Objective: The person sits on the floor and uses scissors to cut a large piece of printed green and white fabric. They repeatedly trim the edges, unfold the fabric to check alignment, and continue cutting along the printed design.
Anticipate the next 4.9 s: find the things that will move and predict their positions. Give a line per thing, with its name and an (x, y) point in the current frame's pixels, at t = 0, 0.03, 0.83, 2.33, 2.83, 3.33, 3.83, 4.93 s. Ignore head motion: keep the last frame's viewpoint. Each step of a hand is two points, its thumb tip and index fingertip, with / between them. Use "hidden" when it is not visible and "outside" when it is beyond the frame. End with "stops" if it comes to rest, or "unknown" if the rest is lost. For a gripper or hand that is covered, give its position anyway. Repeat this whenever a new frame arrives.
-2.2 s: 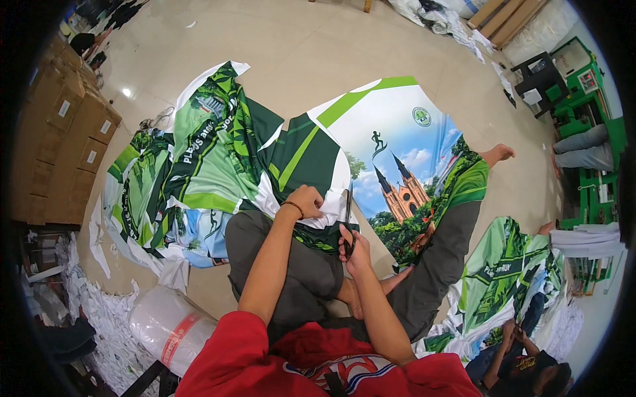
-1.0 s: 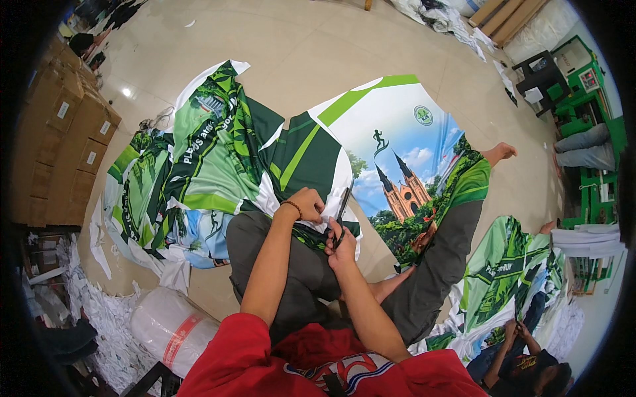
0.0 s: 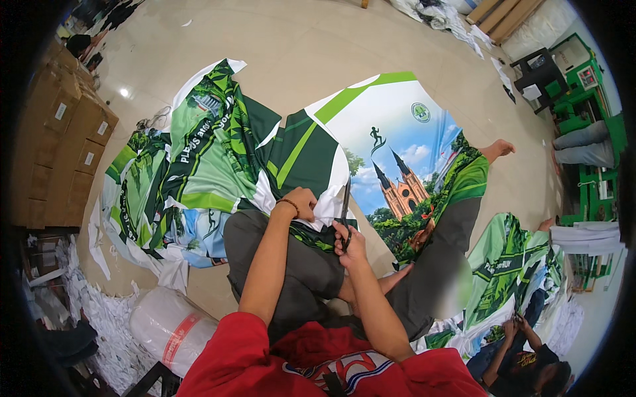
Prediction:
black scissors: (345, 220) (344, 220) (347, 208) (361, 191) (360, 176) (360, 165) (357, 162) (351, 148)
left hand: (311, 219)/(309, 211) (312, 218)/(309, 209) (329, 195)/(327, 193) (328, 198)/(323, 194) unknown
right hand: (336, 223)/(341, 228) (337, 222)/(342, 227) (339, 215)/(345, 219) (357, 201)/(363, 200) (361, 187)/(364, 189) (362, 178)/(369, 179) (356, 176)/(364, 174) (353, 160)/(359, 159)

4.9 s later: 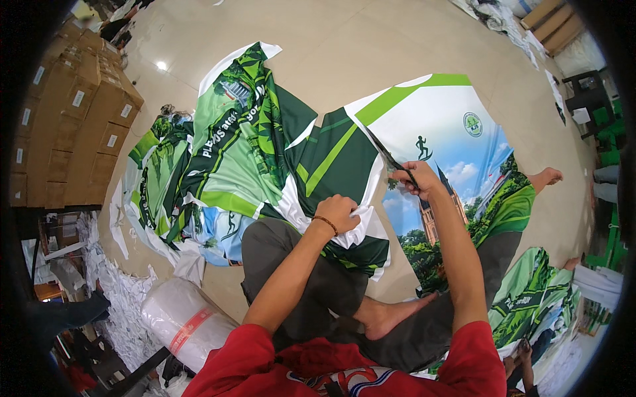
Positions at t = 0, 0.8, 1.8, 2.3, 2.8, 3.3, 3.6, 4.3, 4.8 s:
black scissors: (392, 161) (381, 142) (462, 258) (479, 271) (474, 253) (463, 241) (449, 236) (395, 270) (398, 255)
blue and white cathedral-print fabric panel: (447, 169) (447, 169) (447, 169) (444, 176) (402, 165) (349, 157) (342, 187) (334, 184) (336, 189)
large green and white printed fabric: (266, 151) (268, 152) (240, 137) (205, 152) stops
left hand: (357, 217)/(352, 214) (357, 218)/(353, 215) (183, 174)/(179, 170) (405, 255)/(413, 238) (292, 177)/(288, 174) (374, 226)/(381, 206) (338, 265)/(335, 251) (375, 244)/(370, 233) (380, 242)/(381, 238)
right hand: (392, 176)/(399, 175) (381, 156)/(390, 155) (456, 252)/(459, 245) (480, 265)/(482, 262) (459, 261)/(461, 254) (450, 257)/(457, 251) (438, 255)/(449, 245) (387, 273)/(388, 277) (393, 259)/(392, 266)

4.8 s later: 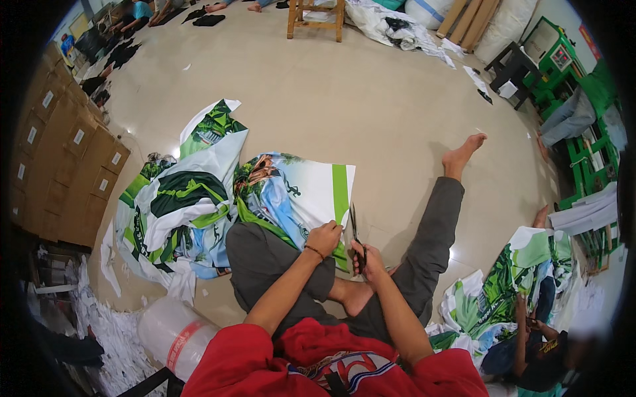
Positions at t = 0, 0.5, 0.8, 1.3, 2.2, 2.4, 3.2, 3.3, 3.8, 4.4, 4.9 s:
black scissors: (356, 239) (354, 235) (354, 234) (352, 235) (353, 233) (352, 230) (351, 216) (351, 215) (351, 206) (352, 196) (378, 238)
thin white fabric strip: hidden hidden hidden hidden hidden hidden (352, 187) (351, 188) (349, 201) (347, 215) (360, 216)
left hand: (339, 233)/(339, 230) (340, 234)/(342, 229) (340, 234)/(343, 230) (339, 234)/(341, 230) (338, 235)/(342, 232) (337, 236)/(339, 233) (338, 237)/(339, 236) (338, 238)/(339, 236) (338, 237)/(338, 237) (336, 238)/(338, 239) (318, 226)/(280, 208)
right hand: (352, 242)/(355, 251) (348, 238)/(352, 247) (347, 236)/(352, 247) (347, 239)/(351, 248) (343, 236)/(351, 244) (344, 232)/(352, 241) (343, 220)/(350, 227) (343, 219)/(351, 226) (343, 210)/(352, 217) (344, 201)/(352, 208) (374, 239)/(374, 247)

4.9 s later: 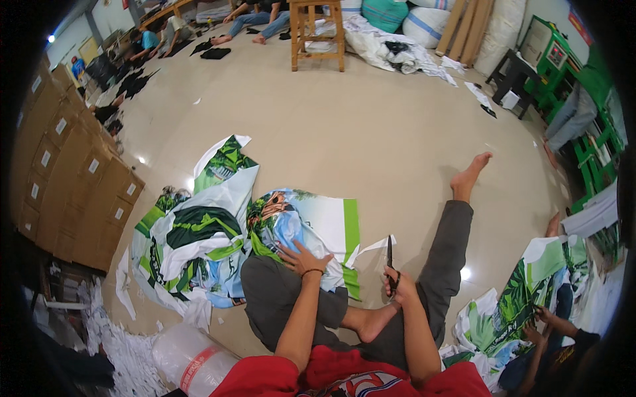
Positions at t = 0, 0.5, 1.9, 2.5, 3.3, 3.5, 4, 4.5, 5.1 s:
black scissors: (390, 266) (397, 263) (396, 266) (396, 262) (410, 255) (411, 258) (415, 245) stops
blue and white cathedral-print fabric panel: (305, 231) (295, 224) (351, 130) (351, 130) (352, 120) (352, 119) (323, 178) (330, 261) outside
thin white fabric strip: (370, 247) (370, 247) (349, 261) hidden hidden hidden hidden hidden hidden
left hand: (330, 256)/(293, 240) (290, 235)/(278, 234) (335, 256)/(341, 252) (209, 249)/(199, 238) (329, 156)/(321, 142) (323, 158)/(309, 138) (342, 218)/(339, 219) (350, 241)/(335, 225) (197, 372)/(195, 354)
right hand: (386, 267)/(386, 274) (388, 268)/(389, 274) (388, 269)/(390, 274) (390, 269)/(392, 274) (407, 271)/(415, 267) (409, 273)/(415, 267) (412, 252)/(416, 255) (411, 244)/(416, 252) (409, 250)/(414, 251)

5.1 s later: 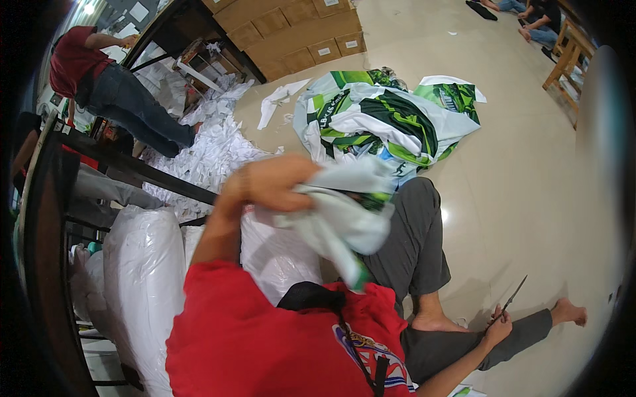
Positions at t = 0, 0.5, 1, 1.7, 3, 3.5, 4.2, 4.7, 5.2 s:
black scissors: (507, 305) (499, 304) (492, 302) (494, 307) hidden hidden (503, 329) stops
blue and white cathedral-print fabric panel: (343, 210) (284, 212) (278, 178) stops
large green and white printed fabric: (393, 121) (393, 121) (403, 119) (403, 117) (531, 278) (581, 214) (548, 174) (551, 84) (601, 220)
left hand: (315, 208)/(330, 194) (291, 211)/(283, 192) (427, 166)/(424, 155) (418, 158)/(415, 156) (535, 230)/(547, 222) unknown
right hand: (500, 307)/(500, 311) (492, 311)/(500, 308) (477, 311)/(488, 306) (479, 304)/(485, 303) unknown

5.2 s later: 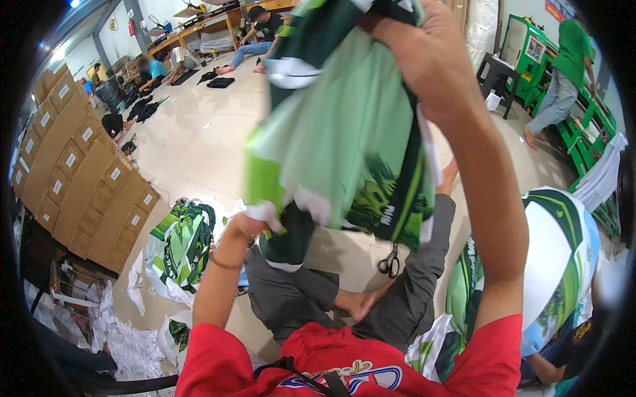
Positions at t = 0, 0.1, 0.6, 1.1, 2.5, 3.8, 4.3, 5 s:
black scissors: (392, 259) (392, 259) (392, 259) (392, 259) (392, 259) (390, 256) (390, 257) (363, 285)
large green and white printed fabric: (343, 134) (379, 160) (345, 216) (378, 207) (316, 172) (303, 185) (295, 190) (294, 191)
left hand: (317, 234)/(319, 216) (311, 269)/(314, 252) (218, 164)/(219, 151) (300, 261)/(296, 245) (211, 125)/(221, 124) (266, 232)/(258, 220) (284, 239)/(264, 226) (288, 256)/(270, 226)
right hand: (355, 23)/(340, 17) (389, 11)/(379, 11) (463, 111)/(465, 106) (406, 267)/(414, 255) (460, 141)/(449, 139) (389, 260)/(392, 250) (381, 272)/(384, 265) (358, 295)/(365, 287)

